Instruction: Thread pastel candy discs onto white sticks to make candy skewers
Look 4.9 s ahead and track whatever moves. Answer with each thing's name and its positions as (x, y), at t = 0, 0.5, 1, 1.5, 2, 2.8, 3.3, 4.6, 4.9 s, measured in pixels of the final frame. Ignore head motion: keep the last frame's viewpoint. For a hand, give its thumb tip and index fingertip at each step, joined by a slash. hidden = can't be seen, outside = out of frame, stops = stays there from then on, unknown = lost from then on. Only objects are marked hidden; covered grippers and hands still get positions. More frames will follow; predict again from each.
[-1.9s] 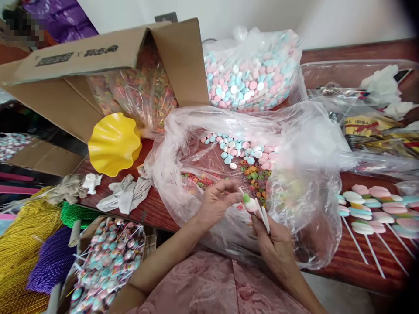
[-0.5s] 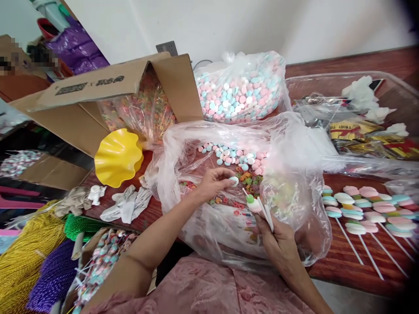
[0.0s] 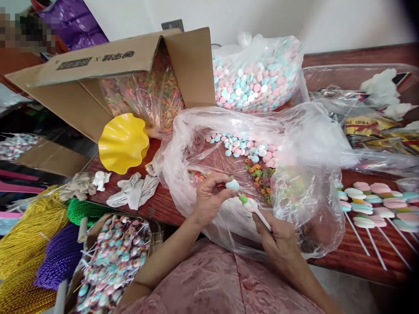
candy skewer with pink bottom disc: (251, 206) (245, 207) (248, 202) (259, 205) (291, 204) (274, 209) (262, 205) (259, 207) (263, 206)
bunch of white sticks: (264, 221) (257, 225) (262, 214) (269, 216) (310, 212) (285, 221) (274, 219) stops
pale blue and white candy disc: (232, 185) (235, 189) (240, 183) (256, 196) (289, 190) (267, 197) (253, 192) stops
red gummy ring: hidden hidden hidden hidden hidden (240, 181) (247, 184) (252, 189) (252, 190)
left hand: (239, 193)/(232, 182) (234, 192)/(239, 191) (244, 189)/(242, 175) (256, 200)/(262, 193) (247, 171)/(246, 177) (237, 184)/(240, 187) (250, 183)/(244, 177) (255, 189)/(254, 186) (254, 188)/(257, 186)
right hand: (258, 219)/(248, 216) (256, 228)/(243, 212) (250, 215)/(240, 212) (257, 213)/(253, 226) (285, 212)/(285, 225) (276, 221)/(268, 214) (267, 218)/(257, 212) (262, 216)/(262, 230) (267, 221)/(258, 209)

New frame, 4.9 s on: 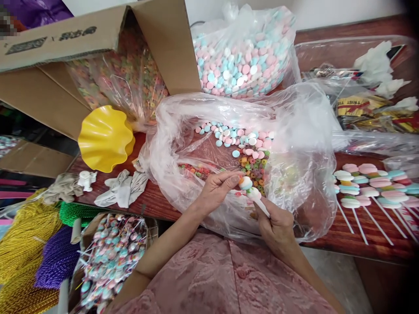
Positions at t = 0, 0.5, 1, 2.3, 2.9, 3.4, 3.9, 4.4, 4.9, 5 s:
candy skewer with pink bottom disc: (254, 194) (254, 199) (252, 202) (261, 199) (262, 196) (251, 195) (245, 201) (249, 196) (243, 199) (250, 197)
bunch of white sticks: (263, 208) (263, 212) (263, 215) (270, 209) (273, 200) (263, 202) (256, 213) (259, 208) (245, 209) (255, 207)
pale blue and white candy disc: (246, 183) (249, 189) (252, 194) (255, 192) (257, 188) (246, 187) (240, 192) (243, 187) (239, 192) (243, 190)
red gummy ring: (241, 180) (245, 185) hidden hidden (253, 184) (241, 182) (234, 186) (238, 183) hidden hidden
pale blue and white candy disc: hidden hidden hidden hidden (227, 142) (230, 168) (228, 179) (233, 175) (236, 184) (237, 182)
left hand: (242, 178)/(246, 175) (247, 183)/(250, 183) (252, 189)/(257, 196) (251, 179)/(257, 182) (226, 146)/(228, 148) (234, 169)/(233, 161) (230, 184)/(234, 175) (232, 185)/(240, 175) stops
right hand: (258, 209)/(249, 198) (258, 212)/(249, 204) (254, 212)/(249, 218) (259, 206)/(259, 220) (262, 203)/(265, 220) (252, 202)/(256, 219) (248, 210)/(250, 222) (252, 206)/(244, 209) (251, 211)/(242, 213) (251, 208)/(242, 211)

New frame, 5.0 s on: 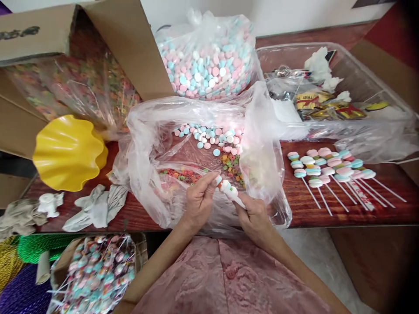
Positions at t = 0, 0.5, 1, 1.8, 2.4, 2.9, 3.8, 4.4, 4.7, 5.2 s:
candy skewer with pink bottom disc: (232, 193) (282, 188) (348, 181) hidden hidden hidden hidden hidden hidden hidden
bunch of white sticks: (239, 201) (262, 201) (292, 199) (240, 195) (273, 199) (261, 191) (244, 198) (255, 206) (260, 207) (249, 212)
white skewer stick: hidden hidden hidden hidden hidden (240, 175) (232, 189) (235, 195) (239, 194) (233, 197)
blue candy disc: hidden hidden hidden hidden hidden hidden (216, 178) (222, 191) (226, 194) (222, 190)
left hand: (216, 182)/(221, 173) (204, 174)/(208, 164) (209, 162)/(208, 167) (201, 149)/(204, 150) (212, 168)/(218, 168) (212, 163)/(221, 160) (225, 184)/(223, 173) (230, 205)/(232, 185) (232, 205)/(239, 194) (223, 189)/(225, 183)

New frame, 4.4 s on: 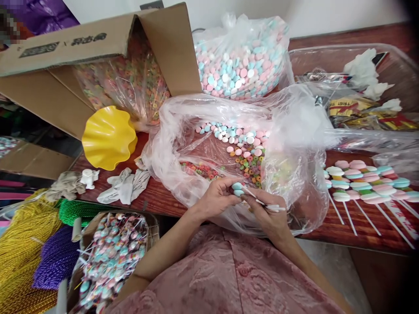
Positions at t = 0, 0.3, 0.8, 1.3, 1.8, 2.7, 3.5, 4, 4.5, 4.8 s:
bunch of white sticks: (271, 208) (276, 209) (264, 212) (268, 210) (261, 204) (256, 209) (299, 189) (280, 195) (277, 197) (264, 202)
white skewer stick: (251, 194) (255, 193) (249, 195) (251, 191) (241, 187) (243, 194) (278, 185) (265, 190) (263, 191) (256, 194)
blue candy disc: (238, 188) (242, 191) (239, 186) (240, 186) (226, 175) (234, 178) (277, 178) (263, 185) (261, 187) (253, 189)
left hand: (245, 202)/(248, 184) (247, 203)/(254, 193) (240, 185)/(242, 180) (248, 193)/(245, 181) (230, 177)/(228, 171) (227, 186)/(237, 177) (228, 177)/(235, 177) (233, 170)/(235, 174) (237, 177)/(244, 172) (240, 172)/(240, 163)
right hand: (245, 196)/(238, 191) (246, 195)/(240, 194) (244, 195)/(239, 185) (248, 193)/(242, 185) (252, 203)/(238, 192) (249, 208)/(235, 194) (273, 188)/(275, 205) (264, 195)/(266, 210) (262, 197)/(264, 210) (259, 200)/(255, 207)

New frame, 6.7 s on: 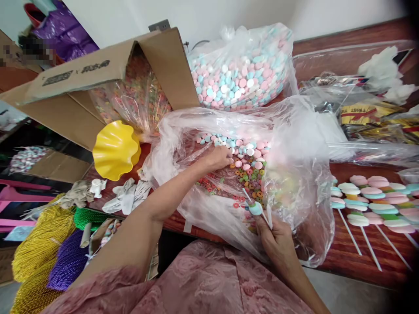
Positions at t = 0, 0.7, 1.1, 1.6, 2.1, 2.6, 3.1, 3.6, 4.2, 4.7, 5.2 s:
bunch of white sticks: (269, 217) (263, 220) (261, 220) (270, 225) (252, 228) (252, 228) (248, 228) (249, 222) (254, 216) (283, 212) (258, 216)
white skewer stick: (260, 215) (257, 215) (255, 215) (257, 217) (244, 220) (245, 220) (241, 220) (241, 214) (249, 212) (266, 210) (251, 211)
blue candy disc: (255, 208) (253, 210) (252, 210) (252, 211) (240, 213) (241, 212) (238, 212) (238, 205) (252, 203) (264, 202) (247, 204)
green gummy ring: (252, 204) (249, 206) (248, 206) (247, 206) (236, 208) (236, 209) (234, 207) (234, 200) (249, 198) (261, 196) hidden
pink candy disc: hidden hidden hidden (219, 179) (217, 189) (217, 190) (223, 191) (224, 184) (245, 194) (259, 189) (240, 195)
left hand: (231, 161)/(227, 165) (228, 149)/(231, 151) (233, 153)/(235, 156) (223, 184)/(222, 174) (222, 196)/(214, 184) (223, 197)/(214, 184) (224, 196)/(228, 193) (229, 190)/(228, 178) (245, 206)/(255, 199) (232, 166)/(231, 170) (237, 195)/(230, 188)
right hand: (256, 216)/(257, 230) (255, 218)/(246, 217) (255, 219)/(244, 217) (252, 222)/(259, 238) (247, 226)/(242, 235) (248, 228)/(245, 239) (246, 227)/(238, 233) (242, 221)/(238, 228) (246, 213)/(248, 228) (261, 209)/(266, 227) (252, 217)/(251, 226)

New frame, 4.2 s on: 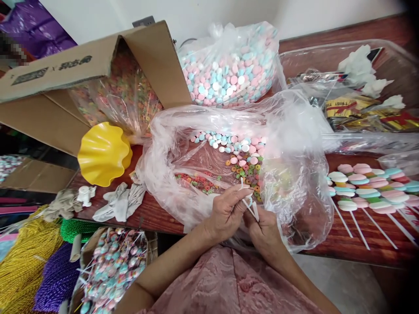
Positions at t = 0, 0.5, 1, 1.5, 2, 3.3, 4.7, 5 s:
bunch of white sticks: (254, 210) (281, 205) (257, 211) (255, 217) (251, 216) (261, 208) (262, 216) (250, 223)
white skewer stick: (249, 208) (265, 204) (251, 206) (249, 212) (243, 208) (255, 207) (253, 211) (244, 216)
blue candy disc: (251, 198) (262, 196) (246, 200) (245, 205) (239, 201) (249, 201) (247, 204) (239, 209)
green gummy ring: (247, 193) (259, 190) hidden hidden hidden hidden hidden hidden
pink candy disc: (245, 189) (257, 183) (238, 191) (236, 197) (234, 190) (243, 193) (239, 194) (231, 200)
orange gummy ring: hidden hidden (228, 183) (226, 192) (228, 185) (239, 189) (233, 189) (226, 194)
white candy disc: hidden hidden hidden hidden hidden hidden (217, 175) (212, 184)
left hand: (245, 201)/(254, 194) (228, 164)/(228, 168) (237, 191)/(228, 185) (233, 196)/(231, 194) (230, 187)/(229, 178) (211, 151)/(217, 146) (222, 182)/(220, 168) (219, 192)/(213, 179)
right hand: (246, 208)/(248, 223) (260, 203)/(266, 221) (252, 212)/(251, 221) (255, 220)/(247, 222) (248, 216)/(238, 219) (250, 208)/(251, 221) (250, 215)/(253, 229) (248, 223)/(246, 232)

